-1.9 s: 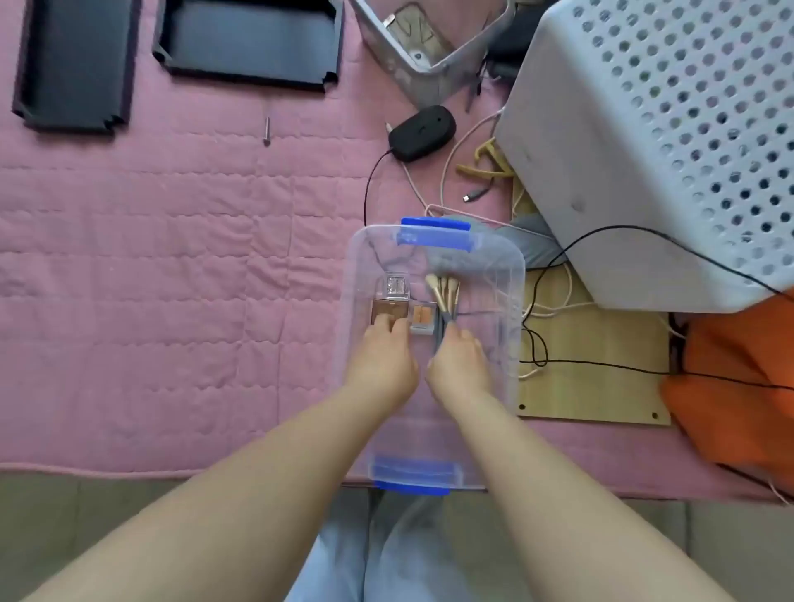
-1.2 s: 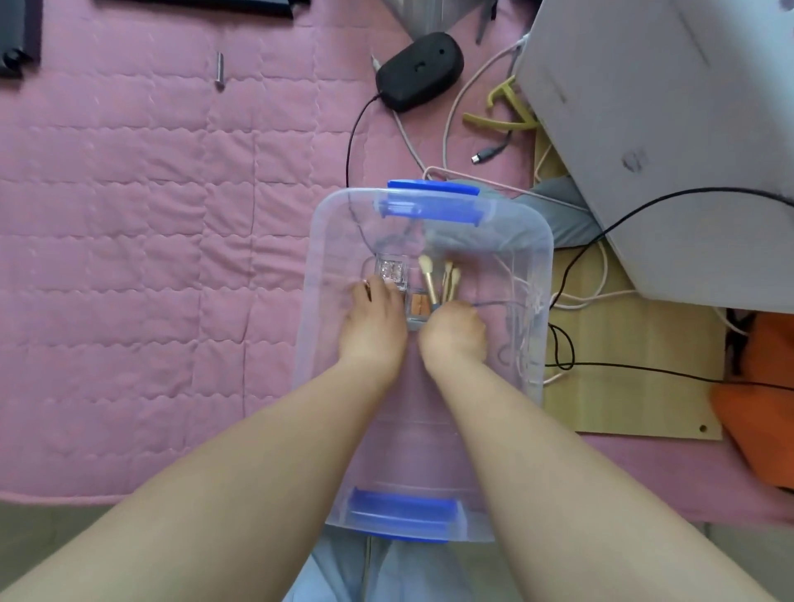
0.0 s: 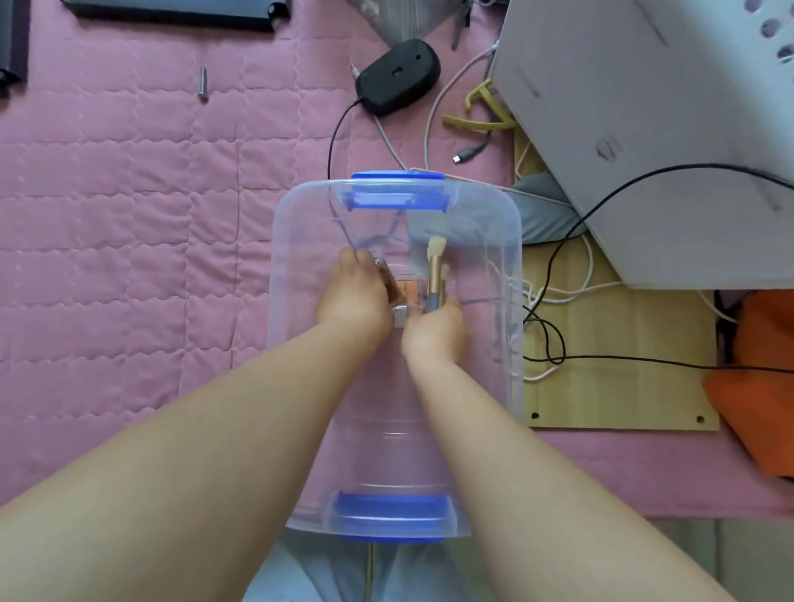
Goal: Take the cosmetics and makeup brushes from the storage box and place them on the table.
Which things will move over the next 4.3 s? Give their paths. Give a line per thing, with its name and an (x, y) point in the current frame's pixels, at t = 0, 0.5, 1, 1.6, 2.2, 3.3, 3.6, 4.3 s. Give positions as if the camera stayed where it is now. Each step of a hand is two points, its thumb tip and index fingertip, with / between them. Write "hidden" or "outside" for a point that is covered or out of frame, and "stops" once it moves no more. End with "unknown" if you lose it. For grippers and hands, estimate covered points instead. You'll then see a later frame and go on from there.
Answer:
left hand: (385, 301)/(363, 266) (377, 301)/(361, 259) (397, 286)/(379, 271) unknown
right hand: (418, 303)/(432, 302) (409, 287)/(426, 285) (414, 291)/(410, 309) unknown

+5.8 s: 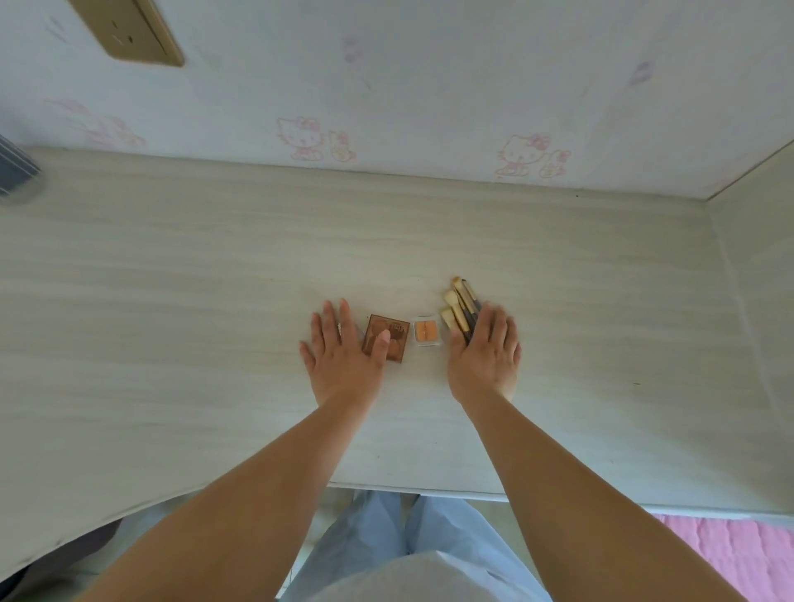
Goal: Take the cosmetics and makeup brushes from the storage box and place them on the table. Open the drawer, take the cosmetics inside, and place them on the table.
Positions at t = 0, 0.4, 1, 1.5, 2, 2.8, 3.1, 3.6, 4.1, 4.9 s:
bunch of gray-handled makeup brushes: (466, 313) (474, 337) stops
white drawer with black handle: (559, 499) (559, 499) (559, 499) (559, 499) (561, 500) (589, 549) (591, 577) (588, 592) outside outside
left hand: (380, 329)/(337, 295) (431, 381)/(421, 338) (499, 575)/(512, 538) (490, 554)/(496, 506) (477, 556)/(485, 499) (488, 564)/(474, 541) (490, 599)/(478, 575) outside/(483, 592) outside outside
right hand: (458, 325)/(494, 299) (501, 387)/(523, 354) (581, 575)/(567, 531) (568, 561)/(559, 501) (563, 567)/(559, 500) outside/(568, 568) outside outside outside outside

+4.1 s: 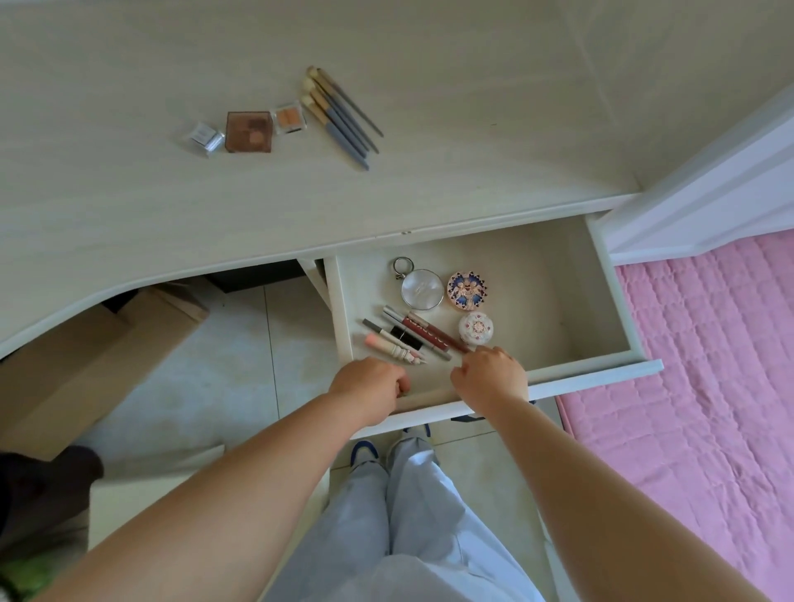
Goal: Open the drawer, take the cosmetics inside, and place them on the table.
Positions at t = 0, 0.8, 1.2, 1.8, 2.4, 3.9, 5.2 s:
white drawer with black handle: (481, 317) (489, 345) (490, 350) (490, 332) stops
bunch of lipsticks and cosmetic tubes: (393, 344) (393, 344) (393, 344) (443, 348) (440, 338) (462, 318) (56, 78)
bunch of slim red lip glosses and pencils: (424, 331) (424, 331) (424, 331) (457, 335) (448, 323) (478, 310) (134, 110)
left hand: (390, 377)/(407, 376) (396, 425)/(416, 431) (404, 435)/(421, 444) (397, 410)/(417, 364) (398, 422)/(403, 402) (452, 372)/(446, 352) (164, 155)/(152, 151)
right hand: (463, 361)/(466, 370) (475, 406)/(477, 423) (481, 415)/(484, 430) (450, 385)/(450, 362) (454, 373)/(453, 366) (464, 362)/(463, 364) (166, 152)/(170, 166)

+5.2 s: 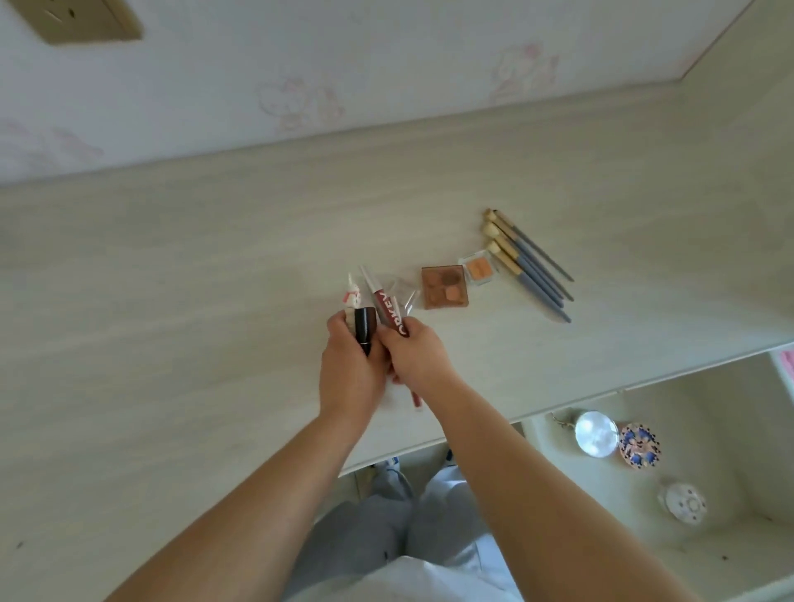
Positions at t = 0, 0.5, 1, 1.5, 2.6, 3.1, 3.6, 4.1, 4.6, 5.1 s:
bunch of lipsticks and cosmetic tubes: (360, 318) (366, 278) (371, 290) (379, 283) (362, 277) stops
bunch of slim red lip glosses and pencils: (392, 314) (406, 278) (400, 274) (406, 270) (433, 305) stops
round silver compact with key ring: (595, 433) (595, 433) (595, 433) (595, 433) (595, 433) (595, 433) (593, 435) (590, 425) (596, 409) (600, 402)
ornate blue and rose-gold round compact: (639, 446) (639, 446) (639, 446) (639, 446) (639, 446) (639, 446) (639, 446) (632, 429) (637, 406) (635, 400)
left hand: (376, 328)/(355, 318) (377, 291)/(343, 267) (377, 286)/(359, 252) (389, 282)/(337, 244) (578, 441)/(610, 416) (610, 473)/(626, 451) (588, 451)/(613, 420) (587, 445)/(607, 412) (603, 430)/(602, 385) (606, 423)/(613, 381)
right hand: (379, 324)/(378, 335) (421, 292)/(431, 277) (404, 285)/(421, 245) (418, 282)/(437, 246) (631, 436)/(621, 416) (666, 511)/(675, 489) (657, 492)/(658, 480) (623, 465)/(639, 410) (621, 436)/(653, 394) (621, 426)/(647, 382)

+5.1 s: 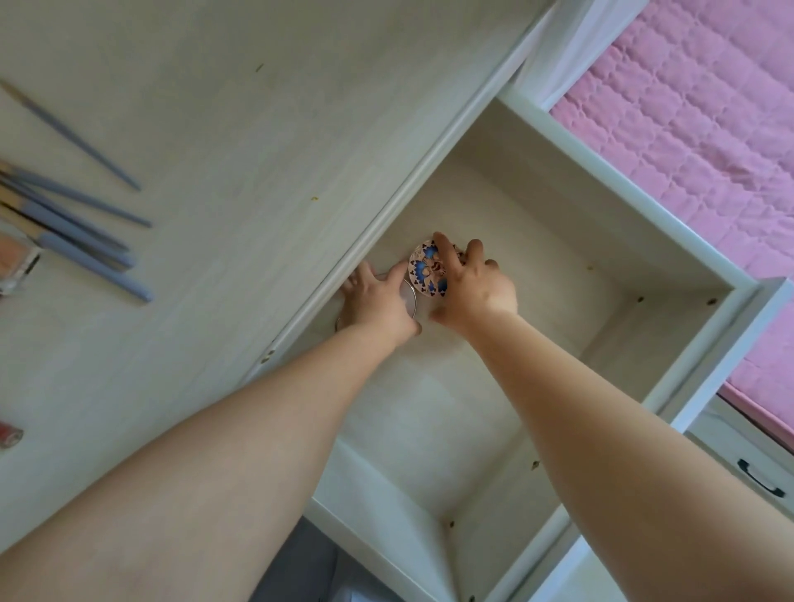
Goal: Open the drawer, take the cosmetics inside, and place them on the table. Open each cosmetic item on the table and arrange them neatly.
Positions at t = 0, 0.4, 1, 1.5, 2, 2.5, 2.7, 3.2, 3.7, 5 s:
round silver compact with key ring: (396, 299) (423, 320) (421, 353) outside outside outside outside outside outside outside
ornate blue and rose-gold round compact: (434, 267) (446, 295) (474, 313) (56, 431) outside outside outside outside outside outside
white floral round compact: hidden (457, 361) (455, 399) (77, 584) outside outside outside outside hidden outside
left hand: (412, 321)/(403, 260) (430, 339)/(421, 277) (451, 372)/(440, 293) outside outside outside outside outside outside outside
right hand: (437, 308)/(439, 235) (445, 319)/(464, 270) (450, 352)/(487, 282) (17, 523)/outside outside outside outside outside outside outside

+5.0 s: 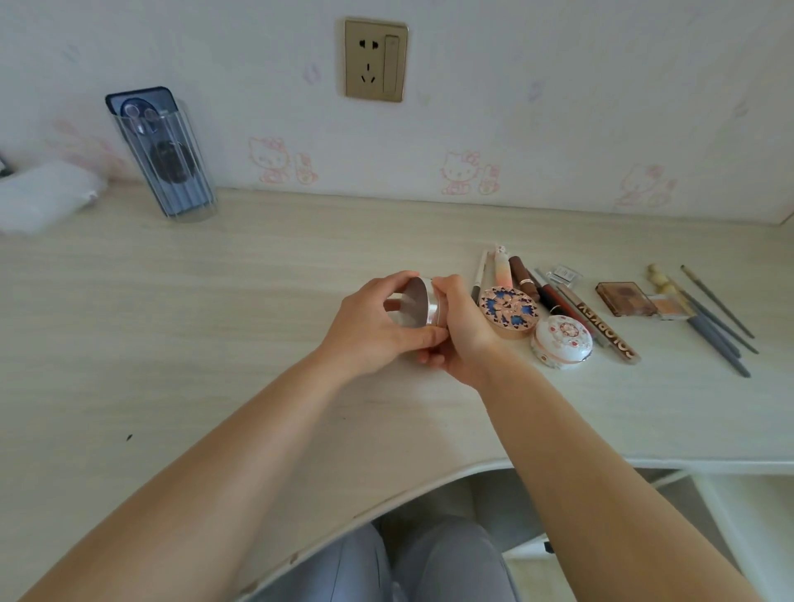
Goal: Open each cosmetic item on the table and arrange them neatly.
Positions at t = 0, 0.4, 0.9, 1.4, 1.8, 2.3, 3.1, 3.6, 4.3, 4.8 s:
round silver compact with key ring: (419, 304) (417, 295) (415, 280) (406, 276) (384, 266) (392, 290) (382, 259) (368, 218) (368, 201) (369, 201)
left hand: (445, 330)/(425, 272) (444, 319)/(423, 267) (434, 294)/(412, 249) (414, 281)/(392, 237) (389, 266)/(373, 220) (396, 291)/(375, 237) (390, 271)/(367, 245) (371, 225)/(358, 205) (369, 204)/(357, 183) (365, 247)/(357, 210)
right hand: (430, 281)/(398, 305) (427, 275)/(412, 306) (425, 263)/(393, 284) (422, 264)/(385, 278) (410, 262)/(371, 274) (437, 294)/(416, 306) (389, 281)/(411, 265) (374, 237)/(396, 225) (375, 219)/(397, 210) (406, 265)/(395, 256)

